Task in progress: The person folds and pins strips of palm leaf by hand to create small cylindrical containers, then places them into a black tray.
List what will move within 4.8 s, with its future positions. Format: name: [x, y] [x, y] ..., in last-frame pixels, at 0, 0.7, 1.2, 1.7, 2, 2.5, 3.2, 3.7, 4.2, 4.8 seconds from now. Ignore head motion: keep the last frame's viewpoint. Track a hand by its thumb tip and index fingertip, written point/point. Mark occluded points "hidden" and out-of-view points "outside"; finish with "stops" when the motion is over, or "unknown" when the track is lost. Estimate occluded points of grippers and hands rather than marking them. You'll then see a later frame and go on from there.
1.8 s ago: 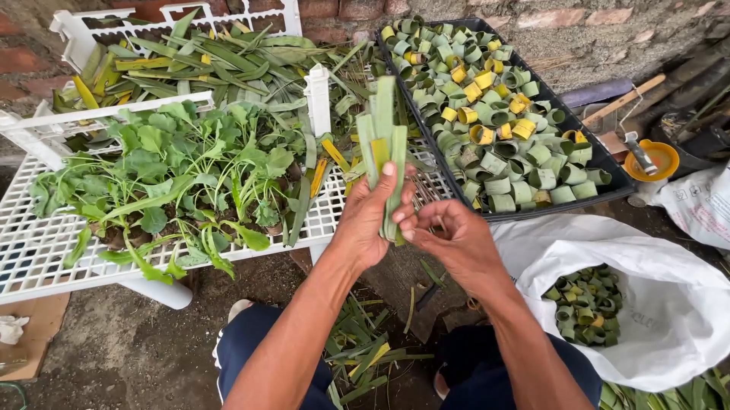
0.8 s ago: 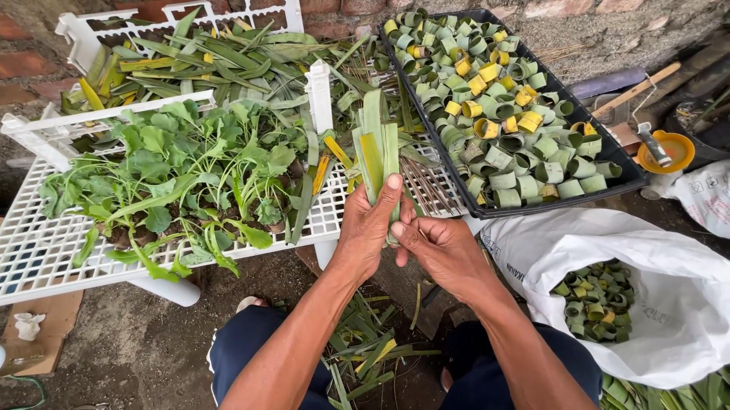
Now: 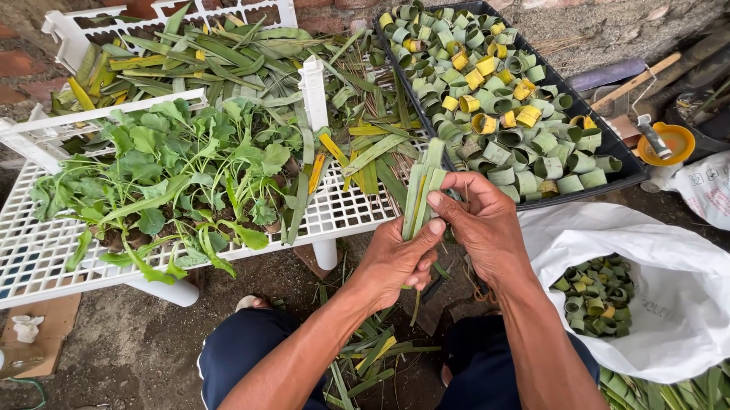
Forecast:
bundle of palm leaf strips: [421, 196] [413, 222] [411, 225] [348, 171] [357, 166] [416, 205] [374, 207] [359, 192] [332, 180] [338, 178]
split pale green leaf strip: hidden hidden hidden hidden hidden [427, 194] [422, 191] [438, 186] [449, 229] [396, 307]
yellow-green leaf strip: hidden hidden hidden hidden hidden [425, 177] [383, 209] [368, 199] [340, 186] [347, 185]
left hand: [439, 219]/[432, 238] [438, 235]/[430, 241] [428, 217]/[435, 231] [369, 167]/[374, 189] [375, 164]/[379, 191] [412, 190]/[437, 215] [391, 208]/[407, 207] [372, 191]/[385, 190] [340, 175]/[360, 172] [354, 186]/[367, 170]
right hand: [434, 194]/[439, 187] [422, 208]/[439, 157] [443, 183]/[459, 148] [381, 286]/[362, 249] [397, 272]/[390, 272] [440, 189]/[442, 178] [440, 180]/[443, 179] [463, 176]/[463, 177] [468, 226]/[470, 220] [414, 306]/[405, 301]

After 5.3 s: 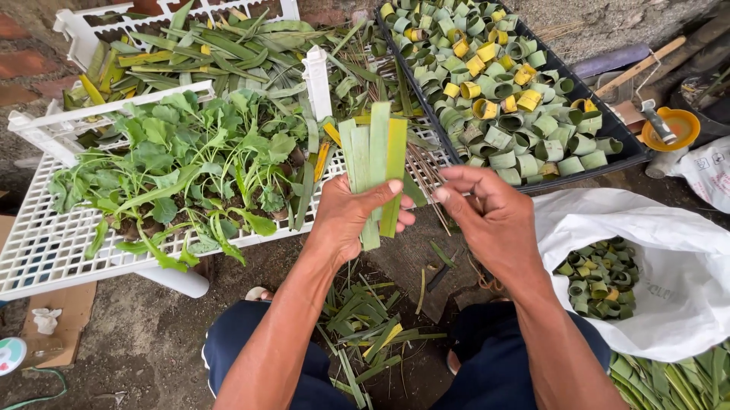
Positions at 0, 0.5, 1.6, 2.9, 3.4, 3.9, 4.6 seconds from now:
bundle of palm leaf strips: [370, 173] [385, 178] [374, 184] [413, 224] [383, 179] [385, 173] [388, 183]
yellow-green leaf strip: [394, 178] [421, 191] [405, 193] [462, 250] [442, 186] [432, 174] [424, 186]
left hand: [396, 188]/[394, 182] [403, 173]/[419, 181] [389, 179]/[404, 197] [454, 239]/[448, 238] [426, 189]/[415, 161] [412, 173]/[417, 155] [427, 193]/[419, 184]
right hand: [443, 195]/[441, 171] [439, 156]/[451, 125] [419, 164]/[421, 132] [480, 193]/[468, 188] [453, 199]/[452, 183] [440, 175]/[441, 163] [431, 176]/[432, 167]

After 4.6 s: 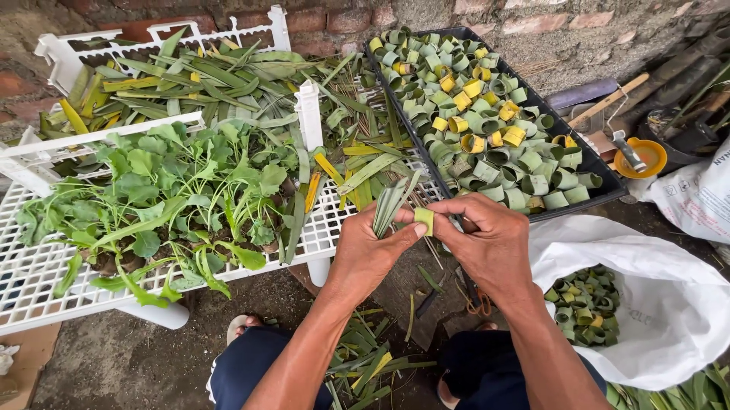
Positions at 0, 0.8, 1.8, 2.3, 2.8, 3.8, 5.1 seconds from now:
bundle of palm leaf strips: [387, 216] [360, 198] [417, 230] [370, 213] [377, 221] [370, 209] [401, 214]
yellow-green leaf strip: [423, 221] [401, 202] [421, 211] [416, 218] [419, 230] [412, 213] hidden
thin pinning stick: [435, 253] [431, 238] [438, 255] [438, 248] [438, 250] [437, 248] [510, 184]
left hand: [426, 228]/[418, 218] [397, 203]/[388, 191] [418, 226]/[421, 218] [411, 225]/[404, 217] [412, 238]/[411, 230] [407, 217]/[405, 209] [429, 204]/[433, 195]
right hand: [431, 212]/[432, 204] [432, 221]/[425, 200] [427, 225]/[422, 216] [445, 227]/[426, 217] [443, 230]/[424, 229] [430, 214]/[421, 206] [496, 188]/[496, 175]

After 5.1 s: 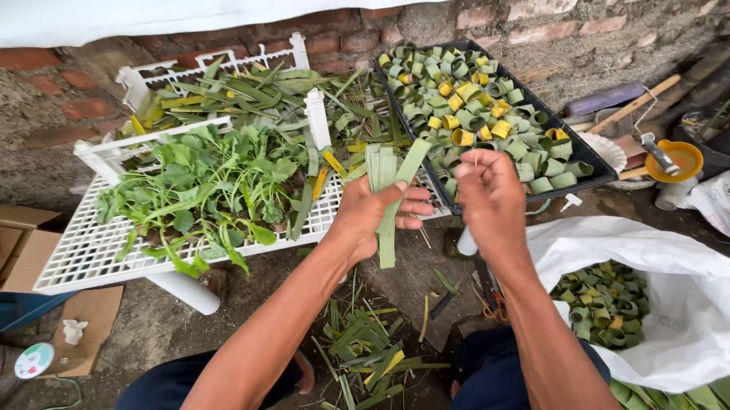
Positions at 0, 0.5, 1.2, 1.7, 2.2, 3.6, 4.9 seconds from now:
bundle of palm leaf strips: [382, 196] [383, 187] [388, 190] [391, 197] [376, 191] [356, 190] [366, 191]
green leaf strip: [401, 188] [398, 208] [437, 187] [419, 201] [409, 196] [395, 185] [394, 181]
thin pinning stick: [476, 166] hidden hidden [414, 227] [408, 220] stops
left hand: [405, 186]/[411, 180] [411, 185]/[416, 193] [421, 181]/[425, 175] [401, 191]/[415, 181] [408, 198]/[402, 189] [391, 185]/[388, 180] [389, 192]/[391, 180]
right hand: [463, 170]/[463, 159] [436, 166]/[425, 151] [441, 184]/[440, 166] [423, 199]/[424, 186] [415, 189]/[414, 182] [425, 184]/[419, 174] [408, 197]/[405, 180]

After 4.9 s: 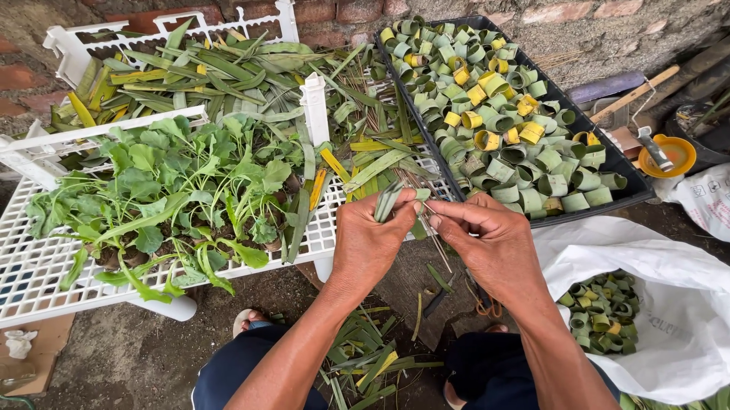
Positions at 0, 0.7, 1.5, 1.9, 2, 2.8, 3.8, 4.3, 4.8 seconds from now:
bundle of palm leaf strips: [386, 207] [402, 209] [387, 235] [390, 237] [390, 237] [397, 208] [386, 176] [396, 190] [413, 208]
green leaf strip: [421, 198] [429, 196] [437, 217] [439, 226] [439, 223] [438, 199] [422, 159] [421, 168] [433, 174]
thin pinning stick: [437, 243] [439, 244] [445, 253] [449, 253] [448, 254] hidden [451, 166] [442, 186] hidden
left hand: [414, 210]/[416, 195] [420, 207]/[429, 199] [431, 222]/[431, 217] [434, 229]/[436, 225] [432, 226]/[437, 220] [429, 206]/[438, 202] [424, 174]/[424, 167] [421, 180]/[418, 172] [421, 198]/[423, 178]
right hand: [439, 220]/[435, 198] [441, 217]/[431, 202] [459, 226]/[448, 217] [456, 231]/[445, 227] [455, 228]/[444, 223] [458, 205]/[448, 199] [469, 162]/[473, 147] [434, 190]/[434, 183] [467, 178]/[458, 170]

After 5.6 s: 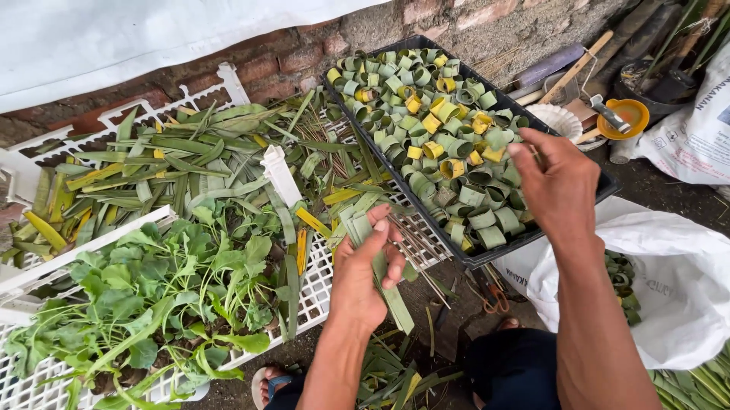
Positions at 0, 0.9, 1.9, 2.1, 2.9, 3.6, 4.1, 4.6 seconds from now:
bundle of palm leaf strips: [374, 262] [393, 260] [337, 265] [360, 273] [355, 269] [323, 268] [339, 269] [356, 276]
green leaf strip: hidden [414, 278] [373, 257] [388, 260] [396, 267] [368, 251] [380, 254] [388, 257]
thin pinning stick: hidden hidden [427, 253] [434, 273] [438, 302] [411, 282] [393, 269] hidden
left hand: [383, 224]/[387, 207] [420, 252]/[414, 254] [361, 261]/[335, 223] [369, 274]/[368, 236] [397, 270]/[381, 254] [365, 256]/[355, 249] [382, 262]/[371, 250] [388, 264]/[383, 259]
right hand: [514, 147]/[522, 131] [461, 239]/[453, 208] [393, 268]/[393, 250] [397, 262]/[402, 240] [409, 264]/[400, 255] [406, 271]/[389, 248] [404, 273]/[395, 253] [404, 274]/[395, 257]

